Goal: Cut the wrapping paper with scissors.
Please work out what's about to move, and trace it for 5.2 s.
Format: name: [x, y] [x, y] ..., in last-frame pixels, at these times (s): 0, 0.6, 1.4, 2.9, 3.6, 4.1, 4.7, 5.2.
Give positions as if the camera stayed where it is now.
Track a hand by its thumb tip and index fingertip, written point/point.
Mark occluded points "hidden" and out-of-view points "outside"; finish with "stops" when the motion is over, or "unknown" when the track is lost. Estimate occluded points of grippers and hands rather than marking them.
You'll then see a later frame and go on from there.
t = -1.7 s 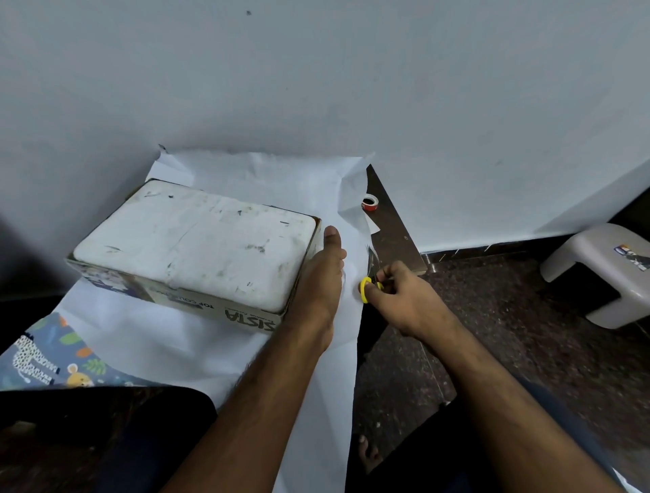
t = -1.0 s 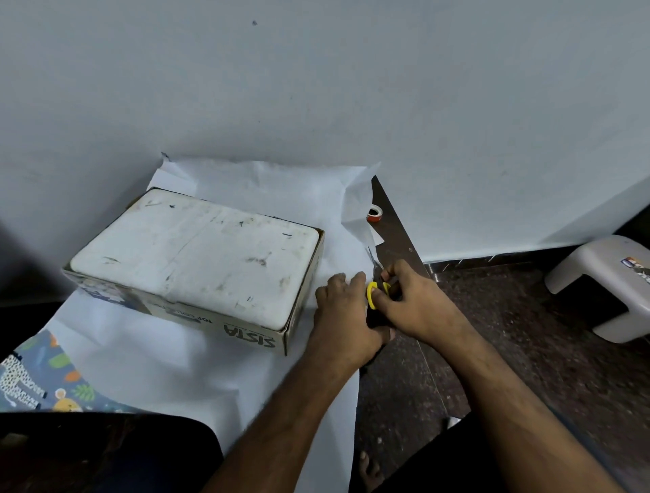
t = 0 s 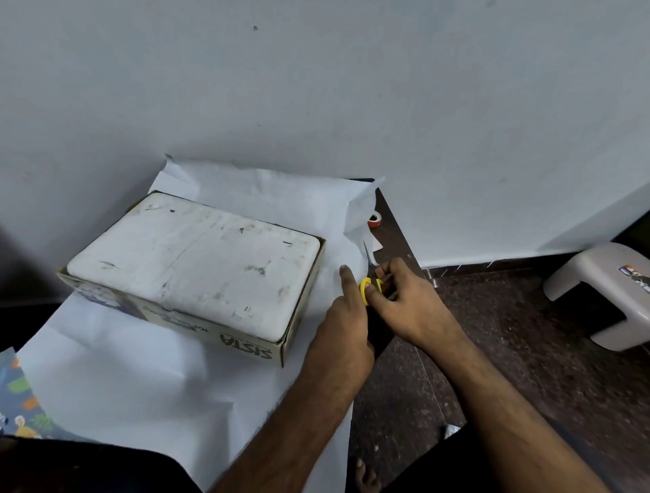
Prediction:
yellow-handled scissors: [371, 281] [375, 275] [377, 266] [381, 260] [384, 254] [386, 254] [389, 252] [394, 248]
animal-print wrapping paper sheet: [208, 356] [214, 357] [218, 357] [218, 359] [222, 359] [222, 364] stops
left hand: [368, 331]/[341, 257] [364, 330]/[339, 256] [372, 329]/[347, 261] [367, 341]/[354, 270] [385, 314]/[359, 258] [371, 320]/[359, 251] [376, 319]/[353, 252] [378, 327]/[357, 257]
right hand: [364, 283]/[376, 278] [369, 277]/[378, 274] [371, 269]/[383, 271] [374, 262]/[382, 265] [378, 256]/[385, 261] [377, 255]/[387, 262] [382, 251]/[389, 260] [385, 248]/[393, 255]

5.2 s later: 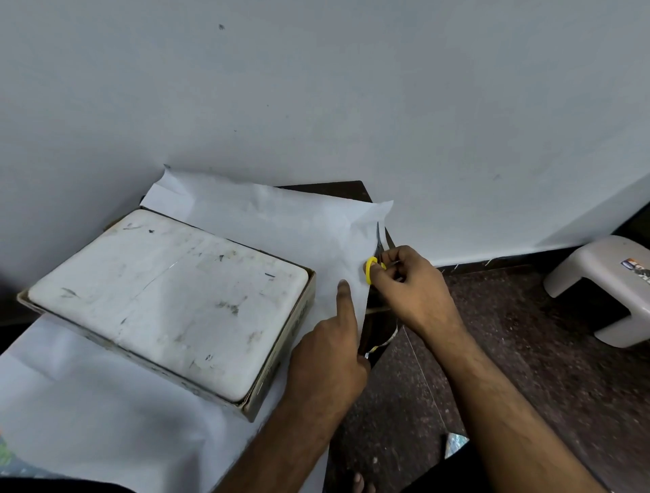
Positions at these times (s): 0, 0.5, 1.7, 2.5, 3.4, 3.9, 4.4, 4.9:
yellow-handled scissors: [379, 258] [382, 259] [389, 252] [392, 252] [399, 247] [400, 250] [403, 229] [380, 231]
animal-print wrapping paper sheet: [188, 398] [185, 400] [177, 404] [178, 408] [171, 411] [170, 413] [178, 400] [192, 346]
thin strip of wrapping paper: [386, 342] [386, 342] [386, 342] [386, 342] [386, 342] [386, 342] [407, 300] [412, 327]
left hand: [364, 345]/[339, 270] [358, 352]/[351, 274] [356, 367]/[350, 284] [357, 370]/[350, 286] [355, 379]/[352, 292] [356, 379]/[352, 293] [359, 337]/[345, 261] [352, 258]/[349, 235]
right hand: [368, 260]/[378, 266] [374, 260]/[383, 263] [383, 251]/[391, 256] [385, 252]/[395, 273] [393, 245]/[397, 267] [396, 249]/[397, 266] [398, 234]/[400, 239] [377, 240]/[379, 230]

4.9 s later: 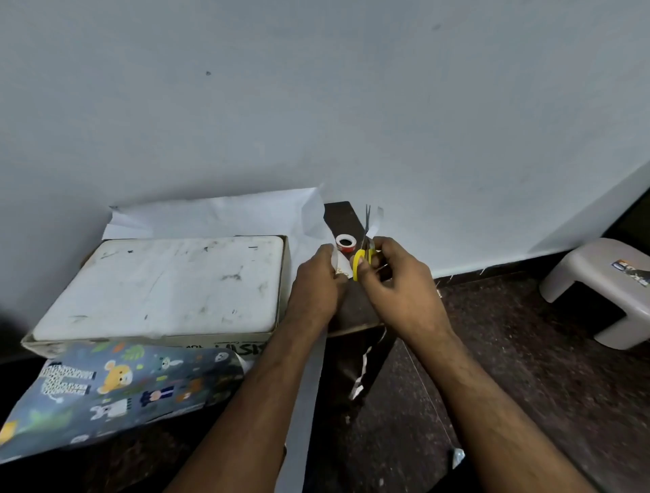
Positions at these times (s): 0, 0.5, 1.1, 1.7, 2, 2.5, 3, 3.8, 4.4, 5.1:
yellow-handled scissors: [365, 249] [395, 218] [366, 293] stops
animal-print wrapping paper sheet: [188, 371] [282, 360] stops
thin strip of wrapping paper: [378, 342] [376, 259] [284, 226] [305, 231] [346, 297] [323, 277] [367, 161] [361, 200] [349, 218] [352, 238]
left hand: [341, 276]/[337, 255] [352, 257]/[378, 276] [280, 230]/[297, 225] [222, 233]/[210, 207] [331, 280]/[360, 274] [304, 263]/[320, 259] [350, 189]/[349, 174] [333, 175]/[342, 176] [318, 176]/[298, 192] [347, 207]/[340, 221]
right hand: [360, 259]/[362, 249] [395, 221]/[378, 213] [381, 293]/[377, 291] [369, 227]/[352, 250] [324, 246]/[313, 245] [333, 259]/[320, 274] [367, 190]/[356, 199] [375, 222]/[372, 209] [380, 238]/[369, 219] [357, 256]/[355, 248]

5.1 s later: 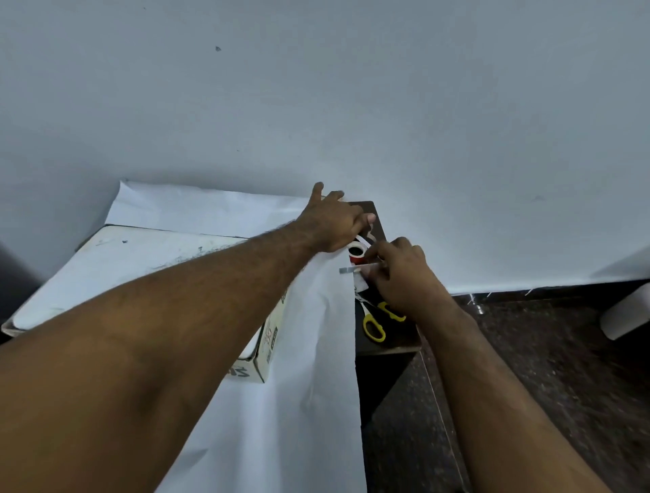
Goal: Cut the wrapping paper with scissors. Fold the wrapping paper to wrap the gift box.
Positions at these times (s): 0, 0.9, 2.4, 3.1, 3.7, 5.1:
white cardboard shoe box: [147, 264] [147, 264] [147, 264] [147, 264] [165, 302] [183, 317]
thin strip of wrapping paper: [364, 249] [384, 232] [375, 218] [361, 209] stops
left hand: [366, 211]/[358, 225] [370, 214]/[342, 213] [364, 203]/[327, 197] [312, 267]/[285, 245] [132, 292]/[74, 292] [113, 303]/[39, 329]
right hand: [369, 270]/[369, 259] [405, 274]/[395, 262] [377, 267]/[383, 256] [328, 289]/[338, 265] [254, 288]/[279, 298] [286, 289]/[297, 298]

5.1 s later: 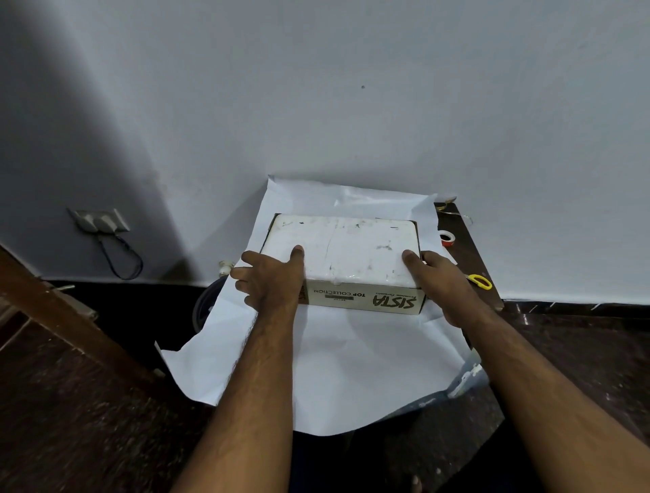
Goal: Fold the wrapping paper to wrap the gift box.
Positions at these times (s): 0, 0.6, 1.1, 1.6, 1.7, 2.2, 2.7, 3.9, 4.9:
animal-print wrapping paper sheet: [340, 330] [340, 330] [340, 330] [346, 304] [346, 303] [330, 259] [345, 252] [372, 283] [381, 298]
white cardboard shoe box: [342, 259] [343, 260] [337, 266] [270, 219] stops
left hand: [299, 246]/[250, 259] [330, 247]/[290, 233] [326, 285]/[311, 276] [319, 317]/[308, 311] [312, 311]/[308, 310] [348, 298]/[337, 278] [346, 268]/[337, 261] [335, 234]/[333, 224] [355, 233]/[347, 223]
right hand: [409, 249]/[409, 259] [413, 256]/[430, 255] [335, 415]/[332, 386] [354, 420]/[335, 387] [358, 387]/[350, 374] [364, 248]/[359, 235] [361, 222]/[370, 223] [355, 228]/[349, 227] [351, 176]/[352, 181]

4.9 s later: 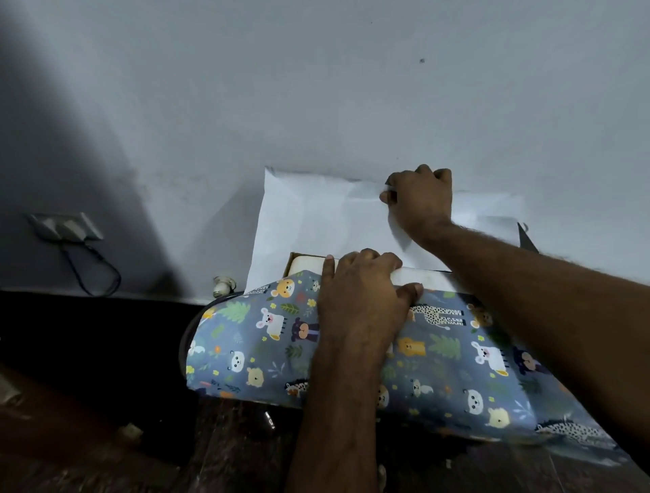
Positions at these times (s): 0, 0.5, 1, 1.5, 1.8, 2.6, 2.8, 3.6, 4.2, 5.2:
animal-print wrapping paper sheet: [406, 325] [397, 332] [395, 322] [408, 335] [410, 345] [400, 347] [396, 352] [384, 347] [377, 348] [365, 352]
left hand: [419, 275]/[399, 255] [418, 276]/[390, 253] [421, 279]/[387, 258] [387, 302]/[386, 301] [408, 310]/[404, 300] [408, 337]/[397, 308] [382, 334]/[355, 316] [279, 302]/[272, 316] [221, 310]/[171, 322] [196, 331]/[153, 322]
right hand: [395, 184]/[393, 190] [393, 186]/[388, 194] [406, 174]/[404, 180] [424, 275]/[406, 263] [428, 300]/[411, 283] [415, 311]/[417, 307] [408, 325]/[412, 324] [384, 282]/[375, 263] [366, 287]/[368, 264] [355, 293]/[376, 271]

